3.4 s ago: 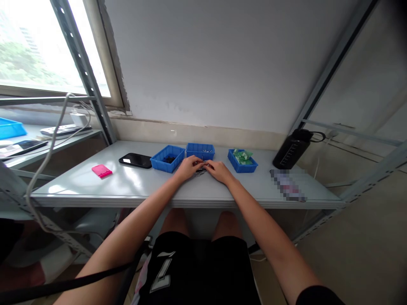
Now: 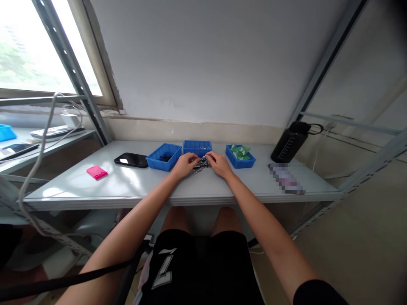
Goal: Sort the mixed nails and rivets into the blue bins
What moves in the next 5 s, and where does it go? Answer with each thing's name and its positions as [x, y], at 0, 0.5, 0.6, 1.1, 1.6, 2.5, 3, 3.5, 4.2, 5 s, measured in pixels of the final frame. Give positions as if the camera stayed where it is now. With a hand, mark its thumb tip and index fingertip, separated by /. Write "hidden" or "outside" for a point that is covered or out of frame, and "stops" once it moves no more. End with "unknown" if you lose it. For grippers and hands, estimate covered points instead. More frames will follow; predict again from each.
silver rivets: [204, 157] [203, 158] [203, 158] [203, 158] [203, 159] [204, 157] [209, 148] hidden hidden hidden
left hand: [199, 160]/[198, 157] [198, 163]/[197, 160] [198, 164]/[197, 160] [198, 163]/[197, 160] [197, 159]/[196, 156] [195, 157]/[193, 154] [199, 167]/[198, 164] [199, 170]/[199, 167] [198, 161]/[197, 158] [197, 158]/[196, 154]
right hand: [206, 157]/[204, 158] [203, 158]/[204, 159] [203, 159]/[204, 159] [202, 161]/[203, 160] [202, 165]/[203, 162] [204, 161]/[205, 158] [207, 151]/[209, 147] [211, 153]/[213, 150] [208, 154]/[209, 152] [203, 157]/[204, 156]

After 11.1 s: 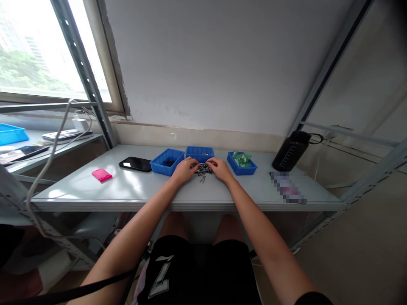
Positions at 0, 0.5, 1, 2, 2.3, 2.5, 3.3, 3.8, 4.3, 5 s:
silver rivets: [205, 163] [203, 166] [204, 163] [204, 164] [204, 162] [204, 162] [211, 155] hidden hidden hidden
left hand: [200, 166]/[199, 163] [201, 165]/[199, 162] [201, 168]/[200, 166] [199, 164]/[198, 161] [199, 164]/[197, 160] [199, 165]/[198, 161] [202, 171]/[201, 167] [202, 173]/[201, 170] [203, 177]/[202, 175] [202, 173]/[201, 170]
right hand: [205, 165]/[205, 163] [202, 168]/[202, 167] [205, 164]/[205, 163] [204, 165]/[204, 163] [204, 163]/[204, 161] [204, 163]/[204, 163] [209, 162]/[210, 155] [213, 159]/[214, 155] unknown

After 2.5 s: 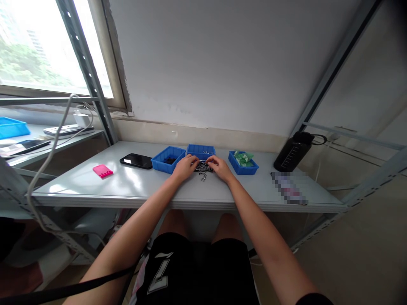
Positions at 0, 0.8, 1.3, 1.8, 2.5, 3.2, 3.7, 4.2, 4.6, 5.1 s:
silver rivets: [205, 161] [212, 153] hidden hidden hidden hidden hidden hidden hidden hidden
left hand: [200, 163]/[199, 160] [202, 169]/[201, 165] [203, 172]/[202, 169] [204, 176]/[203, 173] [203, 172]/[202, 168] [203, 167]/[202, 164] [203, 167]/[202, 164] [204, 170]/[203, 167] [204, 170]/[203, 167] [202, 166]/[201, 162]
right hand: [206, 162]/[205, 162] [210, 161]/[211, 154] [214, 158]/[215, 154] unknown

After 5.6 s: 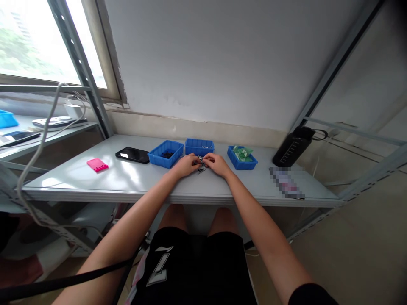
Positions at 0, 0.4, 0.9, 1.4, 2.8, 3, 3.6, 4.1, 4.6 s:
left hand: [202, 165]/[201, 161] [201, 162]/[200, 159] [202, 160]/[200, 158] [200, 162]/[199, 159] [200, 159]/[198, 156] [199, 160]/[198, 156] [198, 160]/[197, 157] [200, 161]/[199, 157] [201, 153]/[199, 153]

